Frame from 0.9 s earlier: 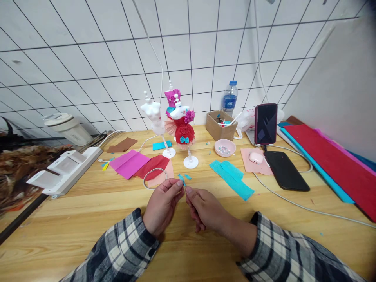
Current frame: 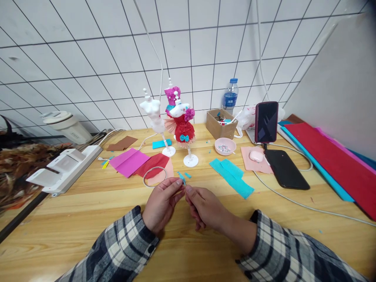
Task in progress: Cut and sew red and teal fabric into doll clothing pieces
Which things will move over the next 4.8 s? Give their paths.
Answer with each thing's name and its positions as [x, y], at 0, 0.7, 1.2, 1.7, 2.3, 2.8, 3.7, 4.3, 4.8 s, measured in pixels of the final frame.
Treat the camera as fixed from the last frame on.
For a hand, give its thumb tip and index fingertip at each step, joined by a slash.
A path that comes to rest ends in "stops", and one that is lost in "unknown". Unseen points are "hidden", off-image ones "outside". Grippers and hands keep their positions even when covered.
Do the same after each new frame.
black thread snips: [186, 187] [185, 186] [186, 186] [184, 186] [184, 187] [184, 187] [187, 188] [187, 187] [205, 174]
right hand: [184, 185]/[188, 203] [185, 187]/[189, 204] [186, 187]/[186, 203] [185, 190]/[184, 205] [185, 190]/[186, 206] [184, 190]/[187, 206] [186, 188]/[186, 202] [186, 187]/[187, 202] [194, 177]/[194, 178]

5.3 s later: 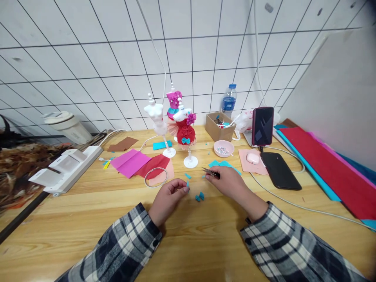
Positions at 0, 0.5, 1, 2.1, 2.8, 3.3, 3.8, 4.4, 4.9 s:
small teal bow: [200, 197] [200, 197] [200, 197] [207, 203] [208, 199] [207, 196] [197, 186] stops
small teal fabric strip: [188, 185] [193, 188] [196, 190] hidden hidden [201, 198] hidden hidden hidden
left hand: [191, 189]/[188, 189] [193, 192]/[191, 194] [196, 193]/[195, 195] [206, 209]/[205, 209] [207, 202]/[205, 204] [203, 198]/[202, 202] [194, 191]/[192, 193] stops
right hand: [206, 177]/[208, 178] [197, 181]/[195, 184] [196, 185]/[197, 184] [205, 180]/[204, 179] [208, 177]/[206, 176] [210, 175]/[208, 175] [196, 192]/[197, 194] stops

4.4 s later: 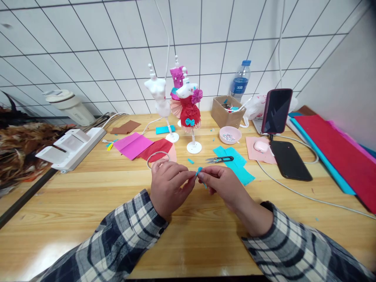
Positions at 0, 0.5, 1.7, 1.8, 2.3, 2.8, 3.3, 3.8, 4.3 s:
right hand: [198, 174]/[198, 178] [198, 174]/[199, 176] [198, 172]/[196, 169] [198, 173]/[196, 170] [200, 172]/[199, 172] [199, 171]/[198, 172] [199, 170]/[198, 169] [196, 176]/[196, 174] [199, 172]/[200, 171]

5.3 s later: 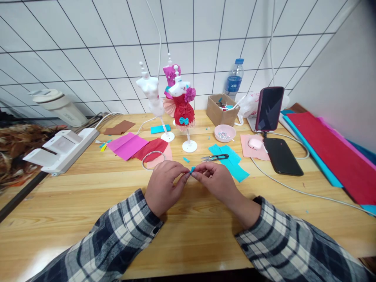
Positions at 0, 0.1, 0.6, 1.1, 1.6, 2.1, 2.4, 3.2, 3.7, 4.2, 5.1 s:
small teal bow: [192, 170] [191, 169] [191, 170] [191, 174] [191, 172] [189, 171] [191, 173] [193, 173] [192, 179] [193, 173] [187, 177]
left hand: [189, 175]/[190, 174] [189, 175]/[190, 174] [190, 174]/[189, 178] [191, 175]/[191, 176] [193, 174]/[191, 176] [189, 172]/[190, 172] [191, 173]/[192, 175] [190, 176]/[190, 174] [190, 181]/[191, 182] [191, 175]/[189, 178] [188, 179]/[190, 176]
right hand: [192, 174]/[192, 172] [192, 175]/[192, 173] [193, 174]/[192, 174] [194, 176]/[194, 177] [194, 176]/[193, 177] [209, 163]/[202, 153] [193, 173]/[192, 168] [195, 176]/[191, 173] [196, 178]/[193, 180] [204, 163]/[201, 146] [192, 177]/[191, 177]

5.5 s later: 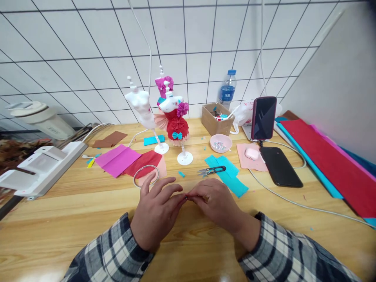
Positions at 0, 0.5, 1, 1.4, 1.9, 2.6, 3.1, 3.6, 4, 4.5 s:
black thread snips: [213, 170] [209, 172] [213, 174] [188, 191] [187, 193] [188, 195] [187, 195] [201, 183] [209, 181] [209, 181]
small teal bow: [186, 197] [180, 189] [177, 185] [180, 188] [182, 190] [184, 193] [184, 194] [181, 191] [186, 196] [186, 193]
left hand: [180, 199]/[187, 198] [176, 192]/[180, 191] [176, 187]/[177, 189] [181, 191]/[181, 192] [182, 193]/[182, 193] [184, 195]/[184, 197] [185, 195]/[184, 197] [184, 195]/[182, 185] [188, 201]/[186, 187] [186, 197]/[184, 198]
right hand: [188, 198]/[186, 199] [211, 174]/[210, 170] [207, 180]/[207, 179] [189, 193]/[189, 199] [188, 195]/[189, 201] [188, 197]/[191, 203] [187, 196]/[191, 205] [198, 184]/[198, 179] [189, 194]/[188, 195] [188, 194]/[188, 195]

